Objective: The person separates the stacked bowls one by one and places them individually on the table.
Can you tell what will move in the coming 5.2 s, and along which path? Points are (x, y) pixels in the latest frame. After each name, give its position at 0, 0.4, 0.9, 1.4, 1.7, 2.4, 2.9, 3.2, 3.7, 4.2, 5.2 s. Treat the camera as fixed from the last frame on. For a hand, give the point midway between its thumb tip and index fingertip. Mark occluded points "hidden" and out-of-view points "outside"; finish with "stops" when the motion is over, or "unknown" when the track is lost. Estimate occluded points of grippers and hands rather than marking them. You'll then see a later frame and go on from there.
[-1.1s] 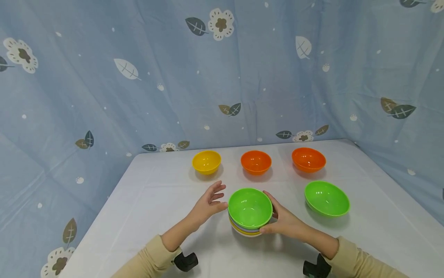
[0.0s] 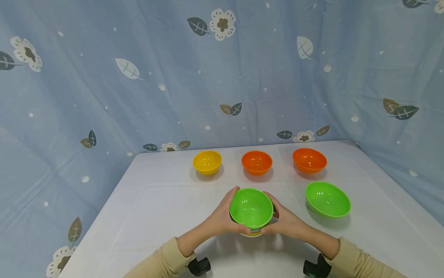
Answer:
small green bowl: (251, 208) (251, 209) (250, 208) (247, 200) (239, 191) (214, 192) (206, 198) (204, 199) (203, 203) stops
left hand: (243, 208) (244, 208) (242, 206) (238, 197) (231, 189) (206, 192) (197, 198) (195, 200) (195, 203) (195, 207) (193, 209)

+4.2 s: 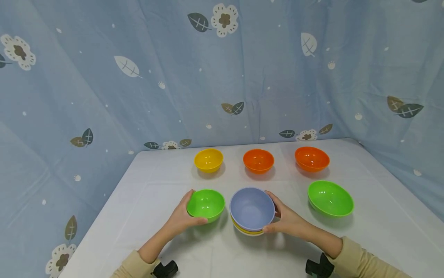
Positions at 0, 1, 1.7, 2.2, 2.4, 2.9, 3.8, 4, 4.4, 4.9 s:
light blue bowl: (253, 208) (253, 208) (253, 208) (253, 208) (253, 208) (253, 208) (253, 209) (253, 209) (252, 209) (247, 199)
left hand: (197, 206) (195, 208) (202, 199) (218, 198) (224, 199) (235, 204) (243, 210) (243, 208) (243, 208) (236, 198)

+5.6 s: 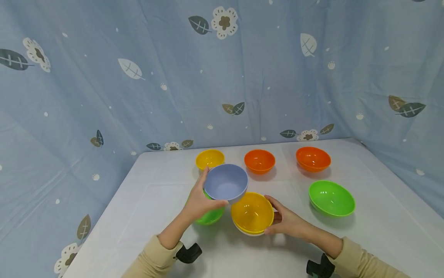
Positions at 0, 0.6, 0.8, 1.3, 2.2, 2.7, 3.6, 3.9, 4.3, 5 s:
light blue bowl: (226, 184) (198, 175) (189, 172) (179, 168) (173, 169) (172, 167) (172, 163) stops
left hand: (217, 183) (187, 175) (180, 173) (169, 168) (165, 169) (162, 169) (163, 169) (161, 169) (160, 170) (163, 175)

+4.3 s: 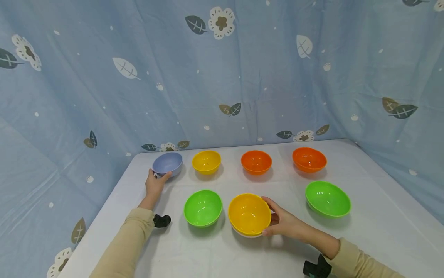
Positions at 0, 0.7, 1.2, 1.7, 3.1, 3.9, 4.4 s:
left hand: (156, 171) (159, 177) (182, 184) (205, 192) (237, 212) (241, 217) (241, 217)

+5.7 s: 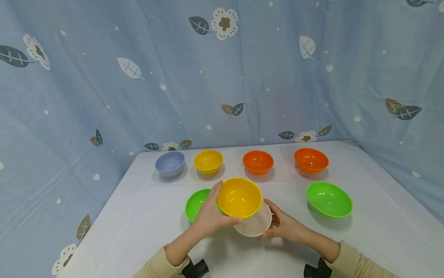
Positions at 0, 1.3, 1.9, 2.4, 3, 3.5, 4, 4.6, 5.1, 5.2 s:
yellow bowl: (239, 198) hidden (186, 183) (178, 186) (171, 190) (167, 194) (165, 197) (164, 199) stops

